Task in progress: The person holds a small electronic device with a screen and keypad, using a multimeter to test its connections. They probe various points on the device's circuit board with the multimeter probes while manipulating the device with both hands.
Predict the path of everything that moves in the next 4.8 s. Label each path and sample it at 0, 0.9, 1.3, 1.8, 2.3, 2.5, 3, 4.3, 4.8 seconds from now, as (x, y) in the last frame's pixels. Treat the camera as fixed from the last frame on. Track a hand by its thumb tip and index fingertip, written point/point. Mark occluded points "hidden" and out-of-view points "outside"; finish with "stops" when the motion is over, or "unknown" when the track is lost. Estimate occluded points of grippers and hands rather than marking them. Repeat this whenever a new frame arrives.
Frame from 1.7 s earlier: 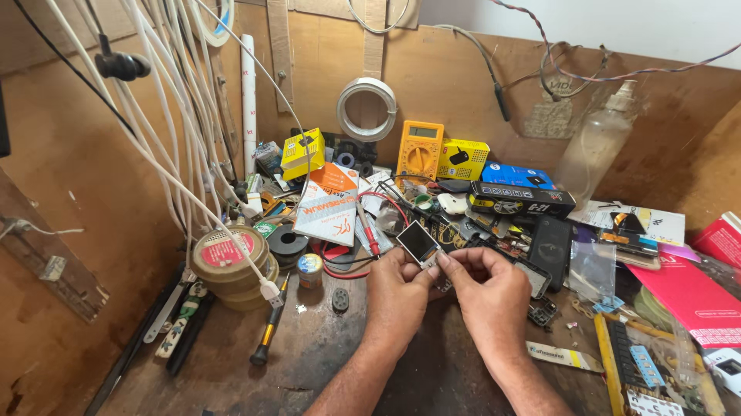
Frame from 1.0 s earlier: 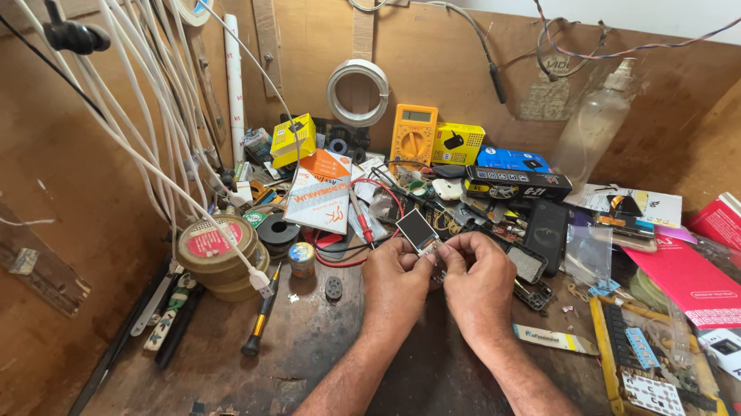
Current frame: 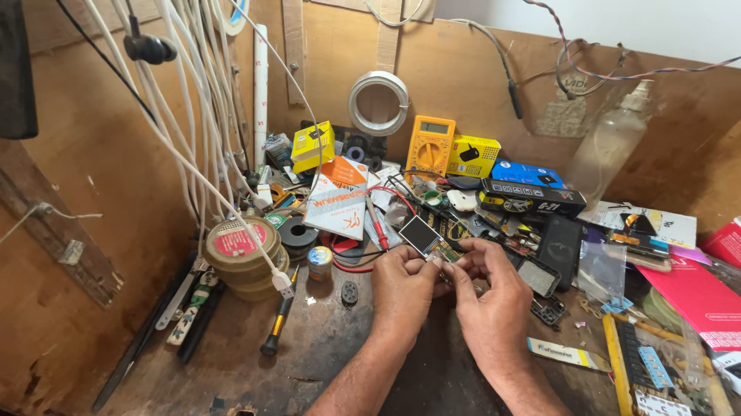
phone circuit board with screen: (432, 247) (433, 247) (429, 247) (427, 247) (425, 249) (436, 253) (438, 260) (455, 262) (450, 264)
left hand: (438, 257)/(439, 260) (425, 251)/(429, 258) (426, 242)/(423, 259) (424, 243)/(423, 260) (424, 245)/(429, 253) (435, 250)/(438, 256) (443, 257)/(446, 261) stops
right hand: (451, 265)/(461, 248) (454, 272)/(457, 264) (447, 275)/(450, 264) (445, 276)/(450, 266) (470, 259)/(472, 255) (477, 258)/(470, 256) (461, 270)/(456, 267) (636, 265)/(627, 253) (491, 285)/(488, 272)

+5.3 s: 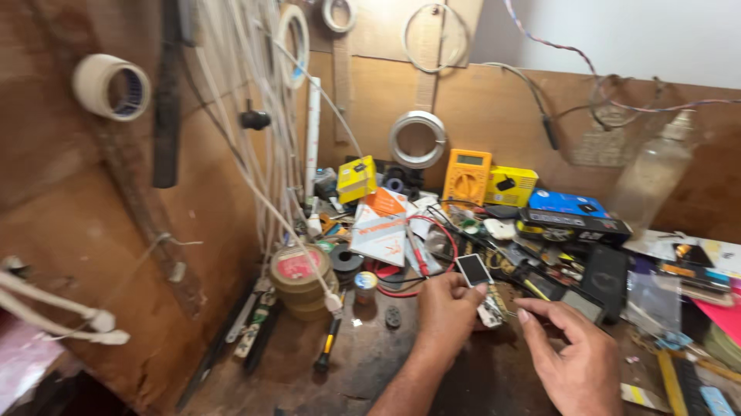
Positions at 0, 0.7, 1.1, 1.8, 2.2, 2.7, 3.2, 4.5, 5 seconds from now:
phone circuit board with screen: (483, 290) (473, 277) (468, 283) (473, 308) (460, 329) (460, 329) (460, 329) (474, 312) (479, 297)
green and white toothbrush: (255, 324) (255, 324) (255, 324) (255, 324) hidden hidden hidden (521, 307) (541, 302)
left hand: (483, 286)/(482, 292) (471, 292)/(471, 296) (475, 281)/(475, 283) (441, 291)/(429, 297) (257, 352)/(262, 337) (259, 339)/(256, 317) (248, 350)/(250, 327) (455, 333)/(445, 318) (481, 306)/(487, 304)
right hand: (524, 316)/(523, 302) (460, 308)/(460, 289) (512, 305)/(510, 293) (499, 313)/(498, 304) (519, 291)/(518, 284) (357, 345)/(351, 330) (342, 357)/(337, 339) (486, 329)/(515, 329) (500, 315)/(502, 317)

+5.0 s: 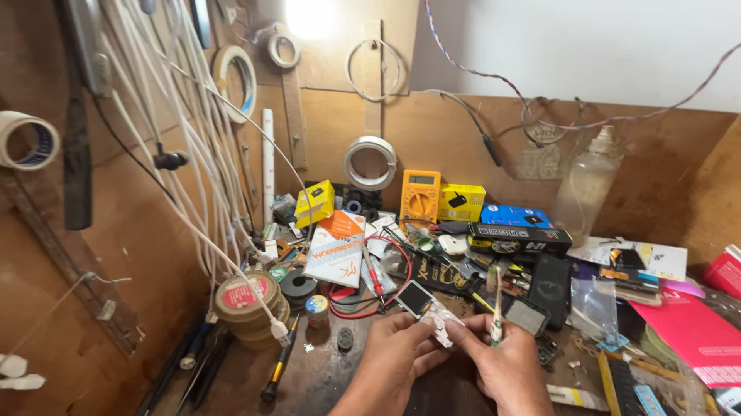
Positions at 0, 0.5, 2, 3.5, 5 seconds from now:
green and white toothbrush: (497, 312) (474, 332) (440, 322) hidden hidden
left hand: (431, 321)/(439, 319) (425, 310)/(429, 307) (426, 311)/(430, 301) (432, 317)/(439, 308) (426, 311)/(431, 302)
right hand: (454, 329)/(458, 330) (447, 330)/(458, 314) (447, 335)/(417, 303) (474, 360)/(452, 311) (470, 355)/(441, 306)

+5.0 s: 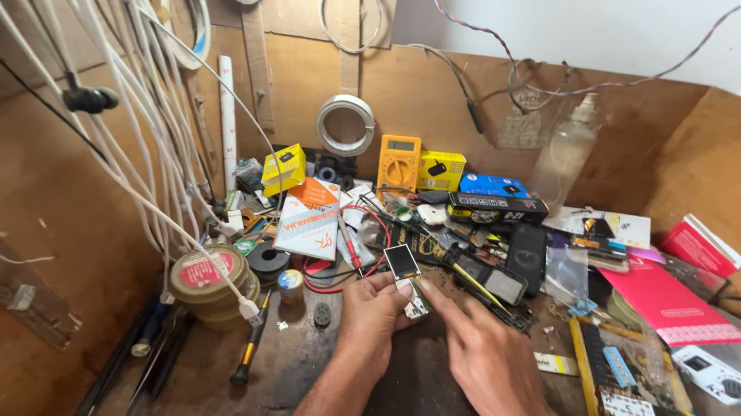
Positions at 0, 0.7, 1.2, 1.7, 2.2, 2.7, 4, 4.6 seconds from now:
green and white toothbrush: hidden (457, 296) (449, 297) (441, 298) hidden hidden hidden hidden
right hand: (457, 329)/(429, 280) (474, 332)/(465, 300) (448, 330)/(422, 286) (460, 328)/(444, 294) (454, 329)/(429, 278) (450, 329)/(428, 282) (445, 319)/(426, 279) (452, 325)/(436, 286)

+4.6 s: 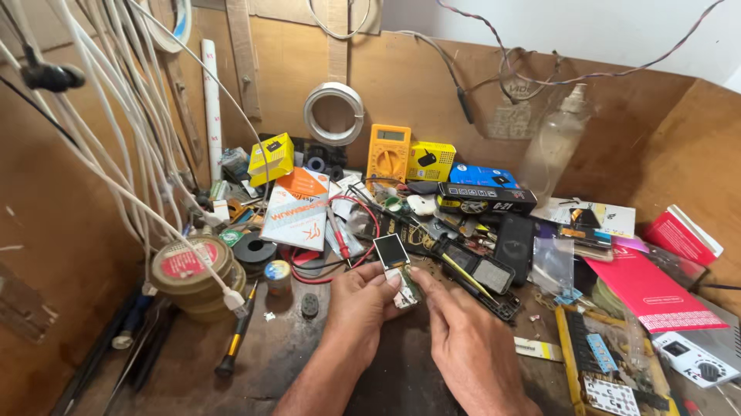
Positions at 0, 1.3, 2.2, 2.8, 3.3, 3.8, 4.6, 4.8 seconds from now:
phone circuit board with screen: (397, 270) (406, 269) stops
right hand: (441, 315)/(426, 276) (425, 281)/(423, 285) (426, 284)/(420, 282) (426, 285)/(422, 287) (427, 281)/(427, 291) (434, 290)/(428, 289) (429, 285)/(425, 287) (429, 285)/(427, 291)

